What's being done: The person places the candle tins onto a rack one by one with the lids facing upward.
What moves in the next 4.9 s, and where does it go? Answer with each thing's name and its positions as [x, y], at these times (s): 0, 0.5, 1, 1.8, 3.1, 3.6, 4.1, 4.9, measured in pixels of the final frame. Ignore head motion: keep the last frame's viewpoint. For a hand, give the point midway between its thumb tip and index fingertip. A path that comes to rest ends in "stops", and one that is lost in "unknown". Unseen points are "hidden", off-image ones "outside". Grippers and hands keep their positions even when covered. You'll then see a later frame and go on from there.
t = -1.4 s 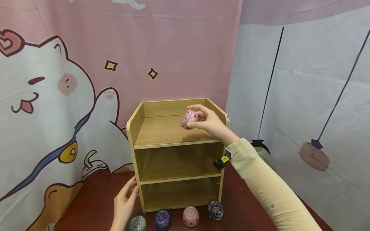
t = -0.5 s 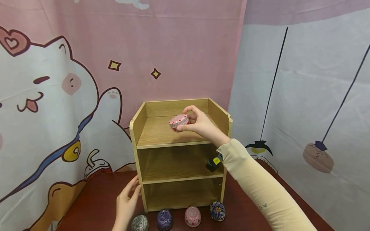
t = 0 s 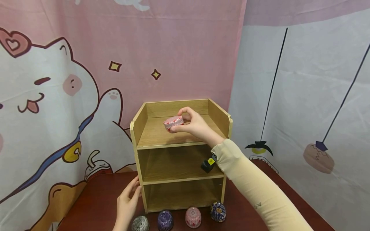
pink candle tin with red hearts: [173, 124] [169, 125] [164, 126] [155, 128] [147, 134] stops
right hand: [179, 123] [174, 124] [168, 125] [159, 128] [151, 134] [151, 135] [151, 135] [158, 135]

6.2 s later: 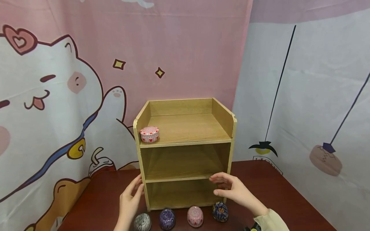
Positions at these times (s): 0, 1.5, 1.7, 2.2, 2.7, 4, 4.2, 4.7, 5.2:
right hand: [217, 184] [224, 208] [225, 209] [224, 211] [224, 211] [222, 215] [223, 214] [222, 211] [223, 211]

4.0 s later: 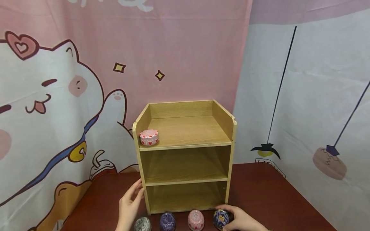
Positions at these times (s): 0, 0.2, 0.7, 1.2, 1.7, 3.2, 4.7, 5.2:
dark blue floral candle tin: [221, 219] [222, 218] [221, 215] [222, 214] [223, 215] [221, 205] [216, 198] [215, 196]
right hand: [223, 219] [224, 218] [223, 215] [224, 215] [225, 213] [225, 205] [219, 198] [217, 197]

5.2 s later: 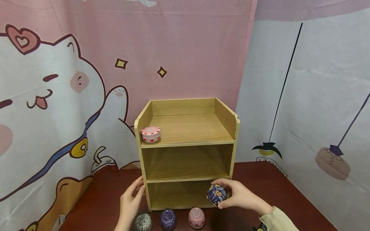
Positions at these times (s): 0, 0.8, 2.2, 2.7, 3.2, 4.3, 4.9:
dark blue floral candle tin: [216, 194] [213, 193] [208, 189] [207, 188] [206, 186] [202, 182] [199, 181]
right hand: [219, 195] [215, 194] [210, 191] [209, 188] [207, 185] [204, 181] [202, 180]

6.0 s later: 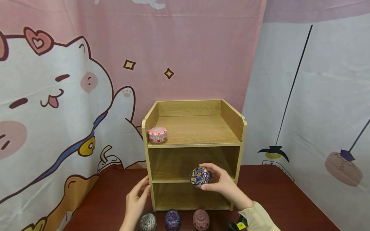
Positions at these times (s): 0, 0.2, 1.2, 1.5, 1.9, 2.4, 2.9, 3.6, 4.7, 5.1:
dark blue floral candle tin: [200, 177] [199, 176] [198, 169] [197, 167] [197, 164] [195, 156] [193, 149] [191, 135] [184, 124] [184, 123]
right hand: [204, 176] [204, 176] [204, 169] [204, 168] [203, 164] [200, 157] [198, 150] [197, 135] [190, 122] [190, 121]

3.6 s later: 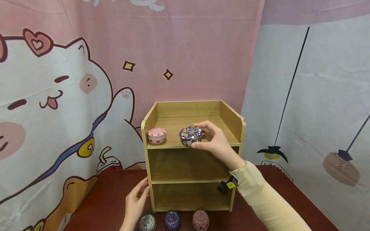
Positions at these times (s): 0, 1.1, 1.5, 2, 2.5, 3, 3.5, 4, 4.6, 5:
dark blue floral candle tin: [190, 136] [183, 124] [184, 124] [184, 126] [182, 127] [181, 129] [181, 130] [180, 131] stops
right hand: [196, 135] [189, 123] [189, 122] [189, 124] [188, 126] [188, 128] [187, 129] unknown

